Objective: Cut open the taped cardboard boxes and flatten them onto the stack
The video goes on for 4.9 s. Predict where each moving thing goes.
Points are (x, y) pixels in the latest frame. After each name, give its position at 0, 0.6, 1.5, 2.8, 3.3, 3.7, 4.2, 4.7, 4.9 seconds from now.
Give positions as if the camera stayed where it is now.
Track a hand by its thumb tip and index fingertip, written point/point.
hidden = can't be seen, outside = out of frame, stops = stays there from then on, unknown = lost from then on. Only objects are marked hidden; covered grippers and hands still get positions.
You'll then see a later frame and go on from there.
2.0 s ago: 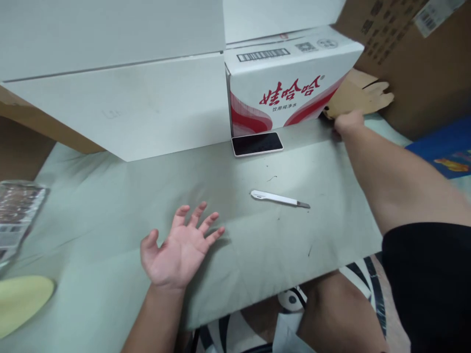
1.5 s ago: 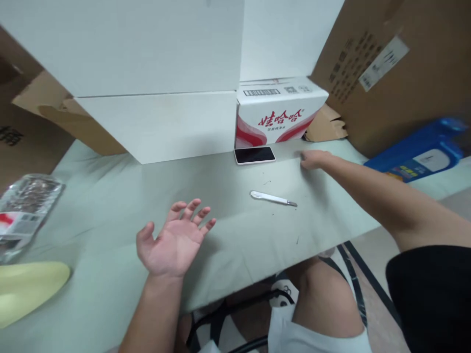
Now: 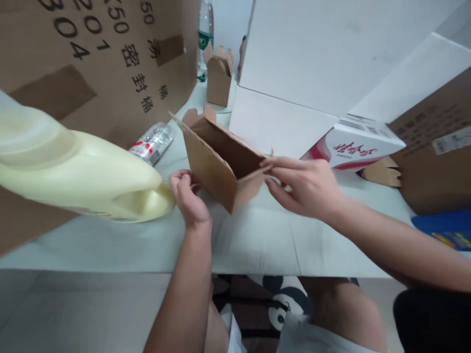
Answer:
small taped cardboard box: (221, 162) (296, 241) (310, 222) (296, 222) (286, 172) (300, 189) (305, 187) (308, 189) (310, 189)
white utility knife: (323, 211) (323, 211) (323, 211) (323, 211) (323, 211) (323, 211) (323, 211) (319, 209) (332, 201)
left hand: (183, 175)/(188, 176) (213, 163)/(243, 173) (266, 181)/(264, 195) (268, 191)/(270, 183) (254, 174)/(260, 189) (276, 199)/(267, 214) (304, 214)/(304, 199) stops
right hand: (270, 177)/(265, 181) (382, 289)/(351, 285) (376, 227)/(345, 206) (348, 227)/(324, 219) (339, 229)/(312, 213) (341, 225)/(322, 200) (328, 227)/(311, 194) (319, 211)/(317, 208) (332, 201)/(328, 200)

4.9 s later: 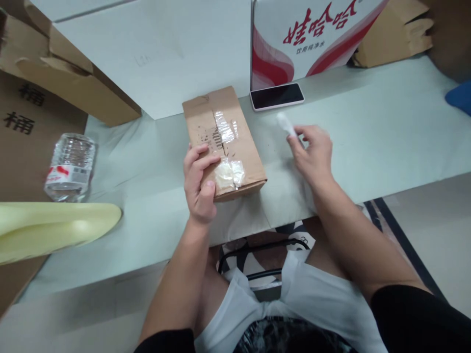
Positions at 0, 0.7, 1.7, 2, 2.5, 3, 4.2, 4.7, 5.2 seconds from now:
white utility knife: (294, 135) (291, 180) (294, 190) (292, 190) (281, 185) (302, 192) (289, 189) (302, 193) (308, 194)
right hand: (288, 137)/(289, 136) (264, 178)/(264, 178) (272, 179)/(271, 196) (271, 179)/(270, 195) (262, 175)/(263, 191) (278, 178)/(277, 198) (265, 179)/(266, 195) (275, 178)/(276, 198) (285, 180)/(286, 202)

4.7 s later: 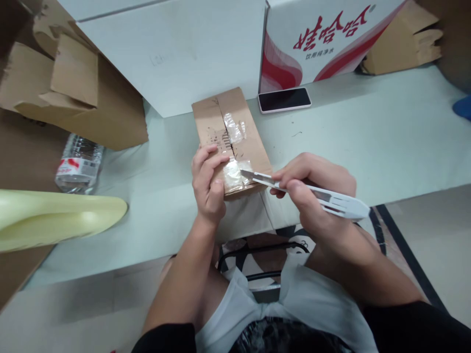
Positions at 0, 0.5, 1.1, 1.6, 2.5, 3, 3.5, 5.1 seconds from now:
small taped cardboard box: (230, 141) (231, 141) (232, 141) (239, 139) (237, 181) (236, 204) (241, 200) (220, 176)
white utility knife: (309, 193) (316, 194) (317, 195) (318, 202) (303, 161) stops
left hand: (221, 179)/(230, 160) (221, 179)/(229, 160) (220, 180)/(229, 160) (241, 199)/(216, 152) unknown
right hand: (283, 178)/(283, 198) (294, 180)/(293, 202) (291, 179)/(289, 199) (297, 191)/(292, 211) (285, 152)/(282, 135) (295, 187)/(282, 182) (290, 169)/(268, 159) (286, 158)/(281, 151)

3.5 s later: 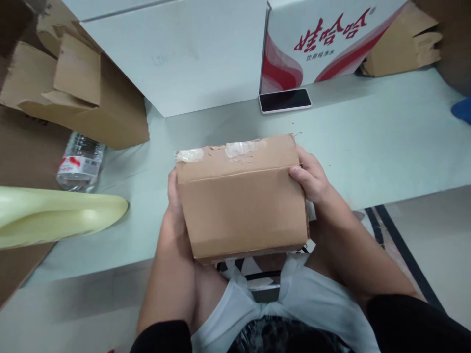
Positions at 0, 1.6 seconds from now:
small taped cardboard box: (241, 199) (221, 175)
right hand: (290, 169)/(268, 158) (286, 158)/(281, 151)

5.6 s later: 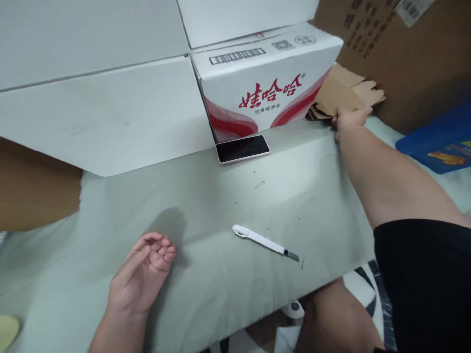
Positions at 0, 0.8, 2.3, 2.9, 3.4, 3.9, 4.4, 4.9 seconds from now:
small taped cardboard box: (37, 186) (37, 186) (177, 304) (198, 286) (195, 283) (186, 194) (192, 174) (218, 192)
left hand: (153, 244)/(153, 238) outside/(36, 293) unknown
right hand: (339, 110)/(346, 101) (275, 156)/(269, 153) outside outside outside/(190, 330) (257, 315)/(229, 252) (231, 322)/(215, 273) (243, 298)/(231, 272)

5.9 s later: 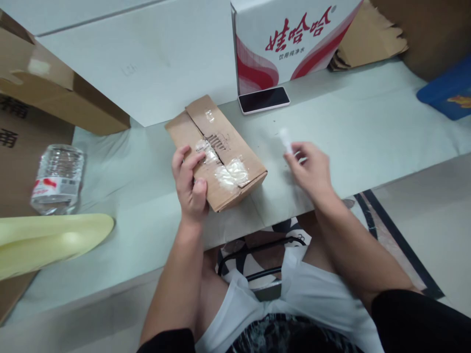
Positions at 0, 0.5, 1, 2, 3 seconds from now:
small taped cardboard box: (216, 154) (221, 152) (222, 152) (218, 152) (209, 128)
white utility knife: (291, 149) (276, 206) (264, 211) hidden (305, 166)
left hand: (204, 181)/(206, 157) (210, 179)/(213, 155) (211, 182)/(214, 155) (205, 184)/(195, 150) (190, 175)/(174, 146)
right hand: (287, 155)/(288, 154) (270, 205)/(271, 208) (258, 207)/(258, 210) unknown

